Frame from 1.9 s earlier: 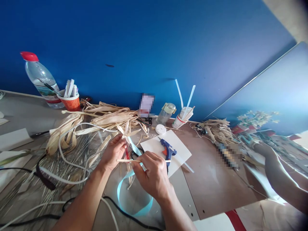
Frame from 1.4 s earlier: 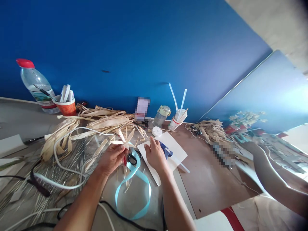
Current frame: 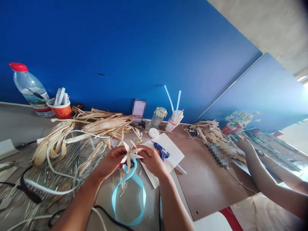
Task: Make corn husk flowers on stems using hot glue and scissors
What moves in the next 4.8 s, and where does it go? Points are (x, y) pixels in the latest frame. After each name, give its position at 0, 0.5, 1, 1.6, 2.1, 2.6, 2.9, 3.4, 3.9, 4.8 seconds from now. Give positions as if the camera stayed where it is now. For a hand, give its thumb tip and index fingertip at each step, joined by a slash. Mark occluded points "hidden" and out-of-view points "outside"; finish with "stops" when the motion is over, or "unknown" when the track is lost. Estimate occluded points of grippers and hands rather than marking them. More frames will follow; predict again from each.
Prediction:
corn husk flower: (131, 154) (134, 157) (134, 160) (134, 167) (132, 167) (134, 160) (134, 160) (132, 164) (126, 154) (129, 145)
thin wooden stick: hidden hidden hidden hidden (154, 152) (144, 164) (144, 165) (140, 166) (154, 159) hidden
left hand: (130, 154)/(130, 156) (133, 157)/(133, 158) (133, 160)/(134, 162) (133, 163)/(130, 167) (131, 166)/(129, 164) (132, 162)/(131, 162) (132, 161)/(132, 162) (133, 164)/(132, 166) (128, 155)/(125, 156) (129, 150)/(127, 155)
right hand: (137, 152)/(132, 153) (137, 150)/(139, 163) (134, 153)/(139, 169) (139, 156)/(147, 169) (156, 143)/(151, 160) (140, 152)/(139, 159) (137, 157)/(137, 167) (133, 156)/(142, 173) (156, 139)/(152, 154) (129, 150)/(130, 151)

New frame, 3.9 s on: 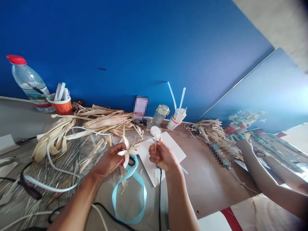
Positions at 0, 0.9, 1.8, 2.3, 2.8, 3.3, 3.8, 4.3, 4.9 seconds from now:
corn husk flower: (128, 152) (130, 143) (126, 139) (122, 137) (123, 138) (122, 138) (124, 138) (122, 135) (123, 135)
light blue ribbon: (129, 191) (129, 191) (131, 185) (127, 185) (127, 186) (125, 186) (126, 185) (127, 182) (127, 182)
blue hot glue gun: (163, 151) (163, 151) (163, 151) (163, 151) (162, 153) (166, 151) (165, 146) (153, 147) (145, 152)
thin wooden stick: (156, 158) hidden (138, 162) stops
left hand: (129, 154)/(126, 154) (131, 148)/(128, 153) (126, 145)/(126, 144) (125, 142)/(123, 143) (126, 145)/(121, 149) (124, 145)/(121, 149) (126, 145)/(122, 147) (124, 142)/(122, 145) (125, 141)/(121, 147)
right hand: (158, 138)/(154, 152) (131, 148)/(131, 149) (132, 151)/(126, 151) (168, 152)/(166, 156) (161, 154)/(165, 161) (168, 151)/(166, 156) (171, 148)/(163, 142) (149, 156)/(146, 151) (142, 161)/(141, 161)

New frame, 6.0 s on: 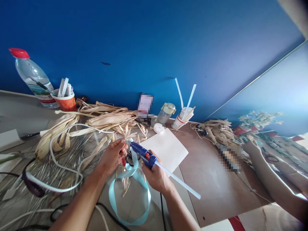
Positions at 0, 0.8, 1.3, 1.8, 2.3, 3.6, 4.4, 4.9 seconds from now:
corn husk flower: (127, 135) (127, 135) (127, 135) (127, 135) (126, 134) (124, 135) (131, 138) (134, 140)
blue hot glue gun: (145, 155) (146, 155) (145, 155) (145, 155) (144, 156) (163, 154) (165, 153) (165, 153)
left hand: (128, 140)/(124, 148) (129, 140)/(124, 148) (129, 140)/(124, 148) (128, 140)/(123, 149) (128, 140)/(124, 148) (126, 141)/(123, 147) (132, 145)/(130, 148) (133, 144)/(131, 146)
right hand: (143, 162)/(144, 163) (144, 162)/(146, 164) (144, 163)/(145, 164) (143, 163)/(144, 164) (144, 163)/(145, 165) (167, 154)/(168, 168) (134, 147)/(132, 151) (137, 150)/(130, 148)

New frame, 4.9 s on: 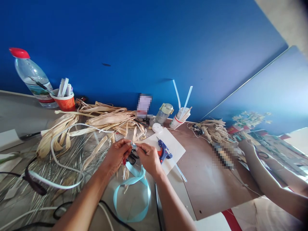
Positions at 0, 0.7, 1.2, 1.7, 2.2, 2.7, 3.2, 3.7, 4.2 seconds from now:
corn husk flower: (134, 139) (138, 139) (141, 138) (140, 140) (134, 141) (130, 141) (130, 142) (135, 141) (136, 142)
left hand: (133, 143)/(131, 144) (133, 147)/(136, 147) (134, 149)/(140, 143) (135, 144)/(139, 142) (138, 149)/(136, 152) (133, 145)/(134, 146) (134, 148)/(134, 148) (135, 145)/(133, 149) (137, 148)/(136, 145)
right hand: (137, 148)/(130, 146) (138, 148)/(131, 151) (141, 146)/(136, 148) (141, 143)/(141, 148) (133, 149)/(135, 157) (135, 148)/(134, 154) (135, 153)/(133, 153) (137, 150)/(134, 151) (138, 151)/(136, 152)

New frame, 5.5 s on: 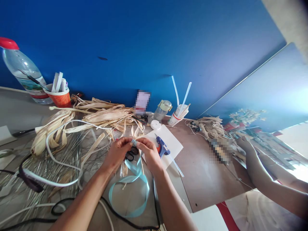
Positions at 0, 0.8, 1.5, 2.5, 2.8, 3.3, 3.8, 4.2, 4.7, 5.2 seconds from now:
corn husk flower: (133, 135) (125, 132) stops
blue hot glue gun: (162, 146) (162, 146) (162, 150) (174, 132) (169, 137) (150, 147) (142, 150) (142, 149) stops
right hand: (136, 143)/(135, 143) (158, 144)/(157, 141) (158, 152)/(160, 160) (175, 135)/(167, 136) (161, 143)/(158, 138) (143, 154)/(145, 154) (141, 155)/(141, 154) stops

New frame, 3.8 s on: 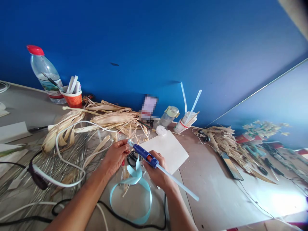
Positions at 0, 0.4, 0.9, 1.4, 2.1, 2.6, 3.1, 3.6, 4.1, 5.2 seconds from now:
corn husk flower: (131, 135) (132, 136) (131, 136) (131, 136) (130, 134) (130, 134) (130, 134) (130, 134) (130, 134) (138, 140)
blue hot glue gun: (147, 157) (146, 156) (144, 156) (143, 156) (143, 157) (143, 156) (143, 157) (165, 154) (166, 157) (165, 158)
right hand: (145, 161)/(145, 160) (145, 160)/(144, 159) (144, 161)/(143, 160) (144, 160)/(143, 160) (145, 161)/(143, 162) (145, 161)/(143, 161) (144, 162)/(142, 162) (167, 150)/(161, 151) (168, 152)/(162, 161) (136, 146)/(134, 150)

